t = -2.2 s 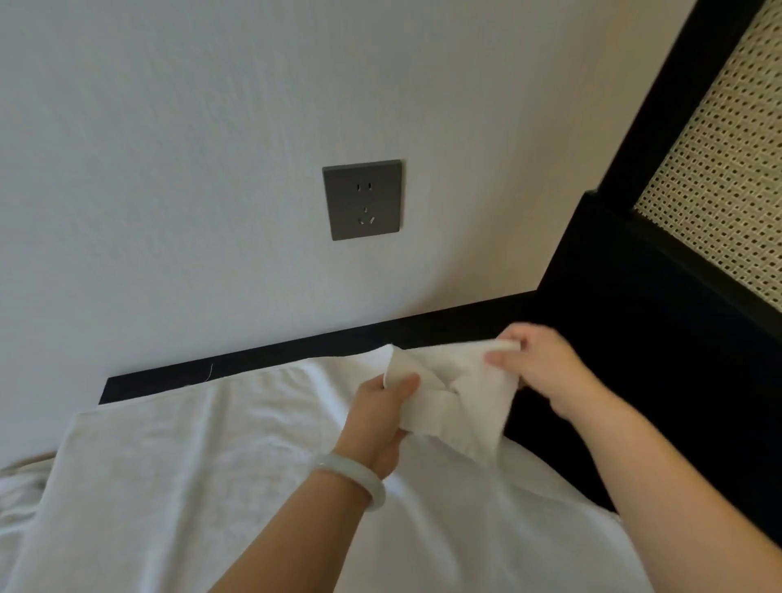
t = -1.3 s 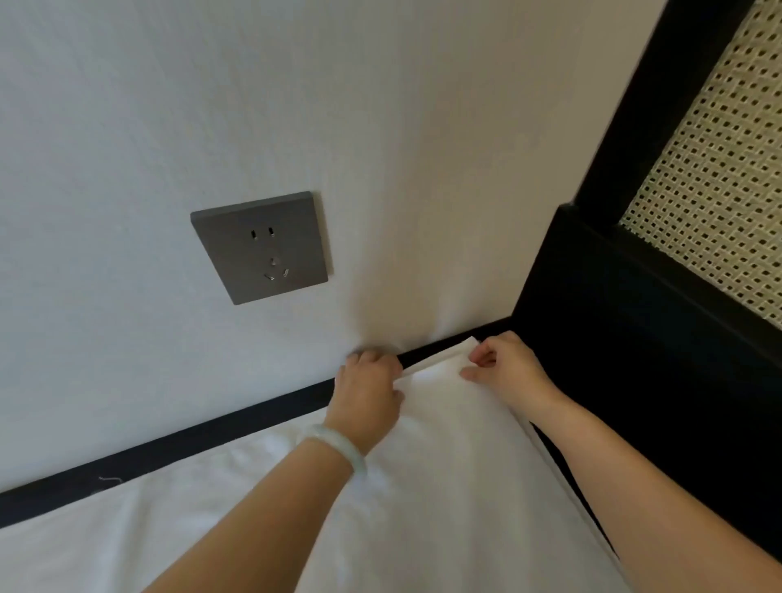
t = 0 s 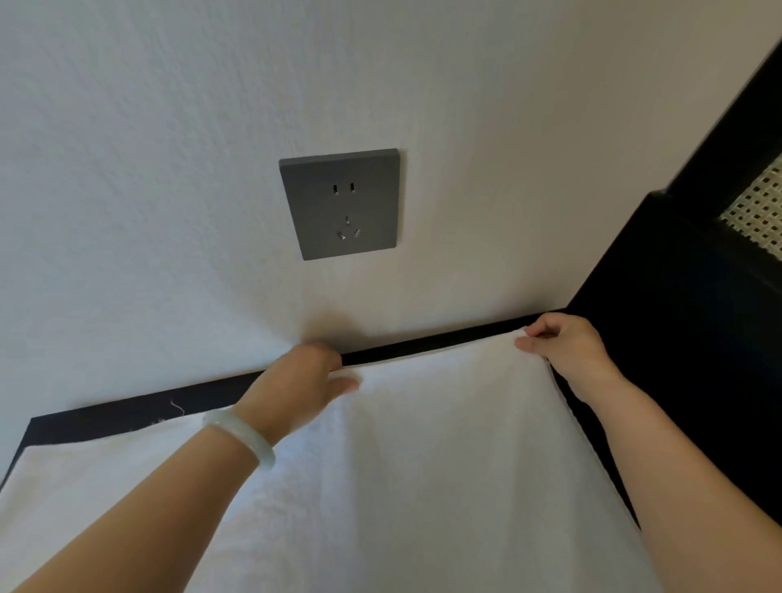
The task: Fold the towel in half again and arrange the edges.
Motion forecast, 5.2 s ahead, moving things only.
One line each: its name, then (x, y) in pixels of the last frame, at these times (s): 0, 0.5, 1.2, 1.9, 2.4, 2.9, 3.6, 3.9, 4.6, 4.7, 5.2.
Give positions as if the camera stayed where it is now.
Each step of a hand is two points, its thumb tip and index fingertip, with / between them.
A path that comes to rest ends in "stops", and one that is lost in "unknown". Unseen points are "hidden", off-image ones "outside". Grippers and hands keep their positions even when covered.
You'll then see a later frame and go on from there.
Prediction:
white towel: (342, 526) (350, 548) outside outside outside outside outside outside outside outside outside
left hand: (360, 376)/(330, 389) (360, 416)/(341, 397) (421, 529)/(409, 448) (336, 557)/(335, 477) (26, 477)/(41, 492) (44, 471)/(45, 497) (138, 497)/(122, 440) (137, 477)/(118, 425) (252, 511)/(232, 452) (310, 584)/(310, 501) outside/(338, 566)
right hand: (516, 344)/(526, 339) (536, 338)/(548, 331) (638, 521)/(649, 525) (344, 463)/(358, 402) (348, 455)/(364, 396) (348, 453)/(377, 393) (393, 421)/(406, 375) (448, 381)/(464, 341) (360, 455)/(374, 398) (331, 539)/(330, 471) outside/(395, 513)

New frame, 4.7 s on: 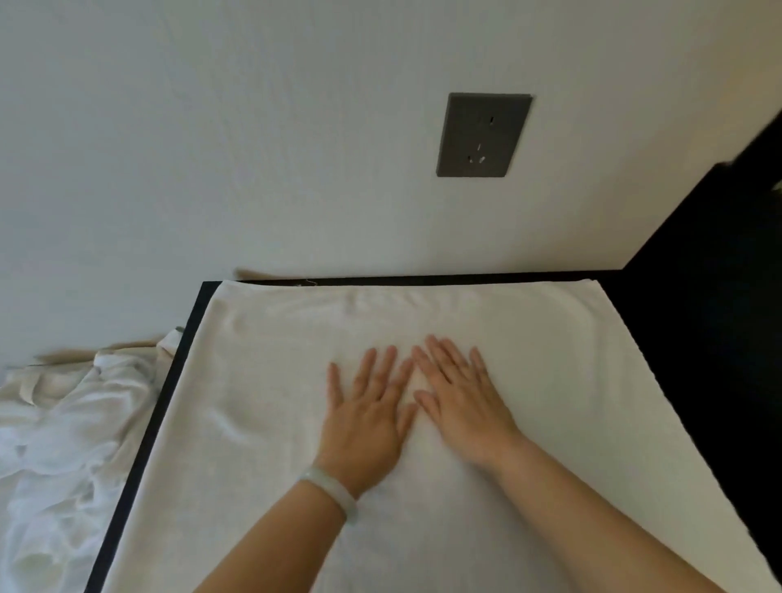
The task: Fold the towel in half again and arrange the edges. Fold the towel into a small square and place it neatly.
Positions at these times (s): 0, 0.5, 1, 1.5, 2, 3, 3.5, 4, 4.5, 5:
white towel: (422, 465) (437, 506) (434, 520) (424, 510) (428, 479) (438, 478) (458, 496) (441, 501) (431, 472) (424, 488)
left hand: (409, 402)/(405, 361) (433, 447)/(427, 399) (431, 486)/(424, 429) (346, 508)/(329, 436) (365, 359)/(346, 319) (298, 423)/(269, 386) (314, 460)/(280, 418) (342, 527)/(314, 458) (413, 538)/(402, 464) outside/(425, 511)
right hand: (419, 386)/(418, 347) (458, 424)/(467, 379) (447, 459)/(457, 405) (506, 486)/(526, 422) (469, 345)/(489, 311) (609, 414)/(634, 383) (656, 445)/(681, 412) (490, 499)/(502, 435) (421, 500)/(430, 437) (479, 527)/(507, 464)

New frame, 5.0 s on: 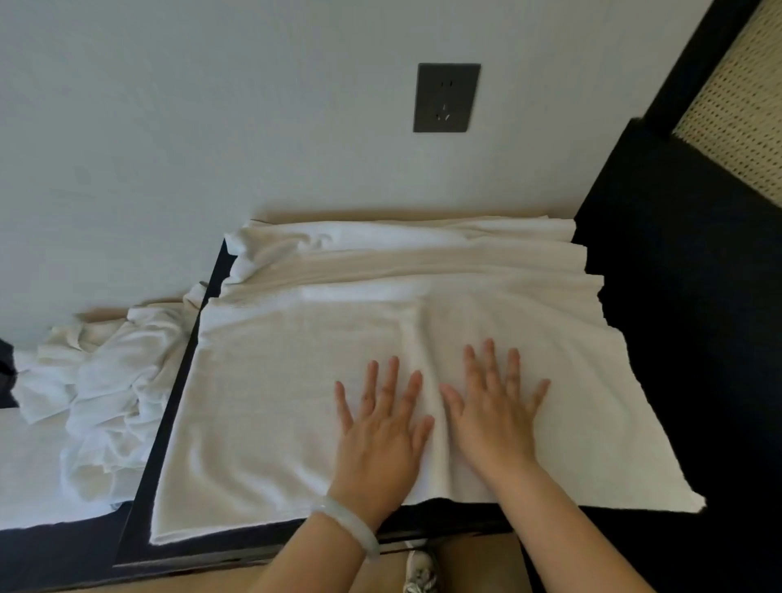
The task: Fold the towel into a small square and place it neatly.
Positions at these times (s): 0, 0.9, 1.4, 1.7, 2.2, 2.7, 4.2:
white towel: (409, 355) (411, 359) (420, 363) (418, 367) (416, 365) (414, 359) (415, 383)
left hand: (423, 416)/(410, 368) (311, 430)/(301, 379) (226, 455)/(214, 404) (249, 475)/(233, 427) (207, 513)/(241, 507) (218, 425)/(231, 408) (303, 420)/(295, 384)
right hand: (451, 381)/(473, 344) (598, 410)/(618, 377) (349, 451)/(353, 393) (355, 436)/(363, 386) (353, 478)/(375, 402) (387, 454)/(373, 407) (496, 430)/(499, 407)

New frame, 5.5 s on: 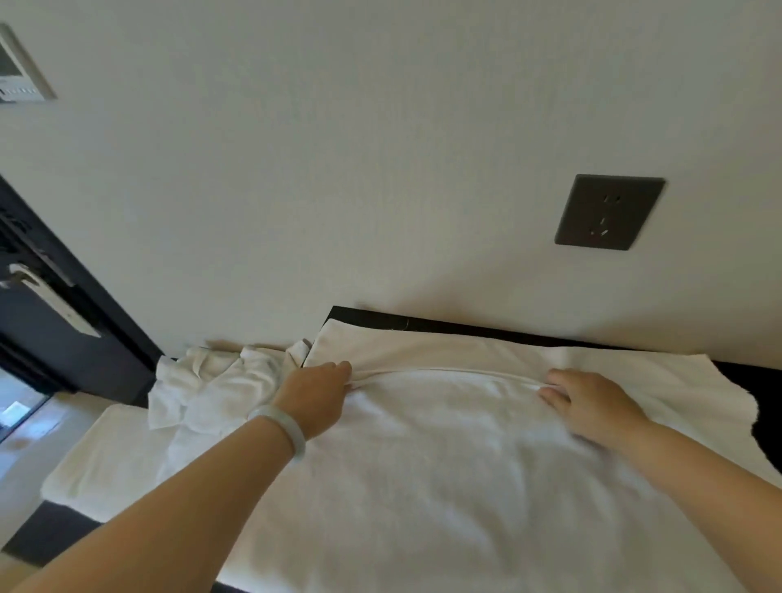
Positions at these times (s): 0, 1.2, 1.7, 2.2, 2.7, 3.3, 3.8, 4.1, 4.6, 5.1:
white towel: (489, 477) (465, 449) (471, 450) (478, 431) (456, 435) (415, 427) (410, 436) (421, 440) (469, 472) (474, 463)
left hand: (349, 375)/(343, 370) (318, 346)/(312, 346) (329, 362)/(317, 354) (346, 329)/(341, 318) (317, 361)/(308, 363) (266, 432)/(240, 466) (236, 474)/(209, 521) (301, 444)/(279, 399) (337, 443)/(323, 398) (423, 456)/(419, 394)
right hand: (542, 390)/(556, 404) (545, 357)/(555, 361) (544, 385)/(538, 363) (533, 346)/(538, 329) (375, 367)/(378, 335) (310, 355)/(320, 327) (311, 356)/(319, 328) (308, 358)/(315, 327) (462, 430)/(487, 389) (627, 483)/(641, 427)

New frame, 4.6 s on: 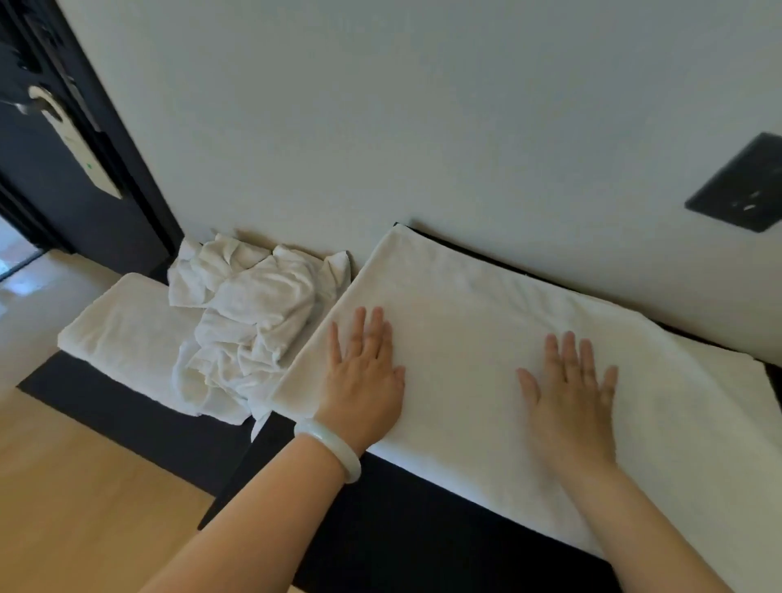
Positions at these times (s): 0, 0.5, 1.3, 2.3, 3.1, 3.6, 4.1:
white towel: (532, 410) (534, 403) (561, 408) (561, 413) (565, 417) (574, 443) (560, 422)
left hand: (402, 358)/(391, 312) (499, 387)/(491, 329) (721, 562)/(735, 496) (677, 509)/(695, 463) (684, 540)/(703, 476) (679, 524)/(676, 467) (667, 421)/(656, 365)
right hand: (526, 371)/(554, 338) (674, 448)/(699, 403) outside outside outside (763, 539)/outside outside

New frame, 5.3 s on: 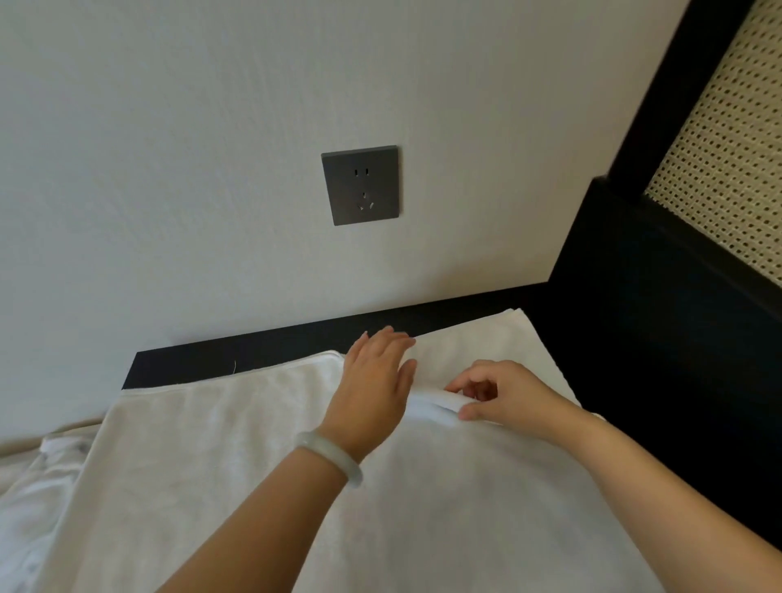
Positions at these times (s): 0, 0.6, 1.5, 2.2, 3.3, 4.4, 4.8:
white towel: (360, 483) (354, 498) (360, 446) (372, 455) (357, 453) (392, 504) (396, 502)
left hand: (414, 355)/(418, 332) (422, 443)/(434, 422) (419, 332)/(418, 314) (405, 341)/(400, 335) (457, 387)/(445, 356) (427, 446)/(415, 392) (411, 435)/(387, 380)
right hand: (452, 413)/(440, 393) (482, 452)/(476, 432) (514, 319)/(509, 303) (511, 310)/(520, 302) (466, 372)/(462, 332) (539, 475)/(547, 417) (461, 441)/(464, 386)

